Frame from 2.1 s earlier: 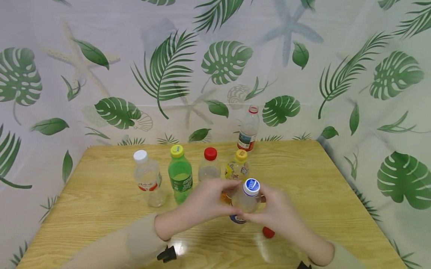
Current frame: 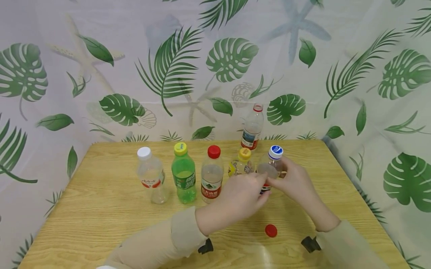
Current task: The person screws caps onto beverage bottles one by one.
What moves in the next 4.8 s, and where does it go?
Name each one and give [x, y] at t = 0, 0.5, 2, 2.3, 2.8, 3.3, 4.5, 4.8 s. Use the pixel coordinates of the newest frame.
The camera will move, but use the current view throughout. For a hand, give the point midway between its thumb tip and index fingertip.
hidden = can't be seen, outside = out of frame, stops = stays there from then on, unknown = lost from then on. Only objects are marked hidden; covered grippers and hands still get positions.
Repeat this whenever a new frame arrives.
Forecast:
left hand: [270, 180] [270, 179] [272, 165] [275, 148] [273, 119] [277, 97] [270, 117] [268, 118]
right hand: [270, 166] [269, 165] [273, 171] [275, 177] [276, 190] [272, 207] [277, 226] [274, 226]

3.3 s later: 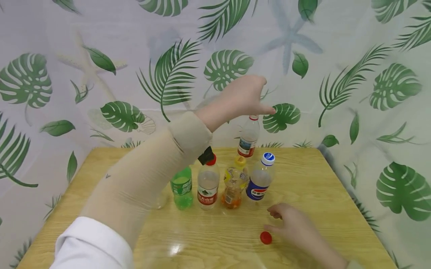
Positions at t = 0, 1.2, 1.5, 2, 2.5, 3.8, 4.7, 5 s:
clear water bottle with red and white label: [249, 137] [249, 137] [249, 137] [254, 135] [256, 135] [257, 134] [258, 106] [257, 97]
left hand: [271, 106] [265, 125] [264, 126] [261, 125] [260, 127] [260, 121] [258, 91] [256, 82]
right hand: [267, 213] [272, 232] [269, 232] stops

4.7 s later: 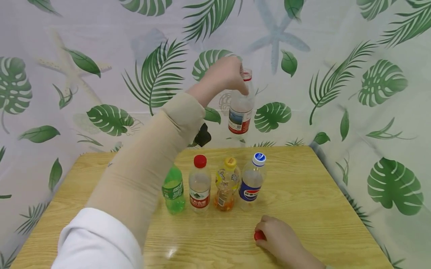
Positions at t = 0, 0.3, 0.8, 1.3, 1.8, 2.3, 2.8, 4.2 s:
clear water bottle with red and white label: [241, 107] [239, 98] [237, 97] [234, 113] [227, 140] [209, 183] [200, 212] [203, 218]
left hand: [247, 91] [244, 81] [242, 75] [241, 87] [236, 118] [219, 161] [210, 189] [210, 201]

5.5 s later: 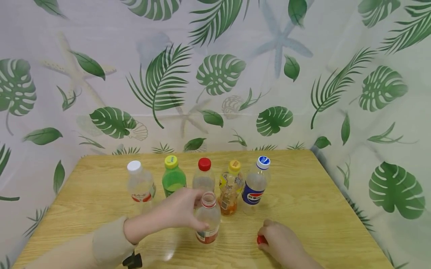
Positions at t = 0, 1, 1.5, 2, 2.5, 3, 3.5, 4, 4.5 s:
red bottle cap: [261, 240] [246, 191] [227, 180] [209, 191] [208, 196] stops
right hand: [263, 235] [245, 189] [230, 179] [215, 187] [214, 192] [214, 196] [213, 195] [217, 196] [217, 197]

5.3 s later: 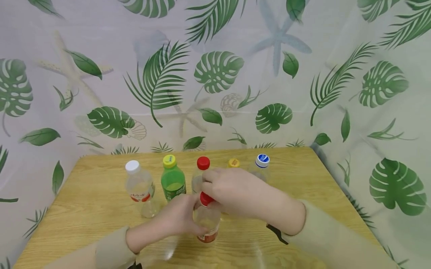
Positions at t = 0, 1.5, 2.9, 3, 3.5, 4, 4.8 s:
clear water bottle with red and white label: [207, 220] [208, 221] [208, 220] [208, 220] [208, 219] [208, 220] [216, 227]
red bottle cap: [207, 198] [206, 199] [208, 198] [208, 198] [209, 198] [209, 198] [216, 205]
left hand: [217, 213] [218, 214] [218, 213] [218, 212] [220, 211] [219, 212] [225, 216]
right hand: [215, 195] [216, 200] [216, 208] [216, 208] [215, 209] [215, 210] [221, 216]

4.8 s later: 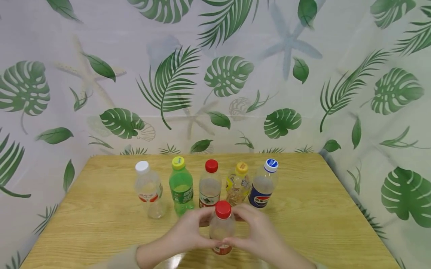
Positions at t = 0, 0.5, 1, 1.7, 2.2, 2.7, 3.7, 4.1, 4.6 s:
clear water bottle with red and white label: [222, 230] [246, 229] [273, 227] [297, 216] [303, 206] [300, 195] [288, 183] stops
red bottle cap: [223, 208] [250, 209] [280, 207] [309, 196] [314, 186] [310, 176] [297, 160] stops
left hand: [232, 219] [253, 218] [279, 215] [297, 206] [298, 194] [292, 187] [289, 188] [291, 189] [290, 195]
right hand: [228, 219] [249, 218] [275, 216] [298, 209] [302, 197] [299, 190] [290, 176] stops

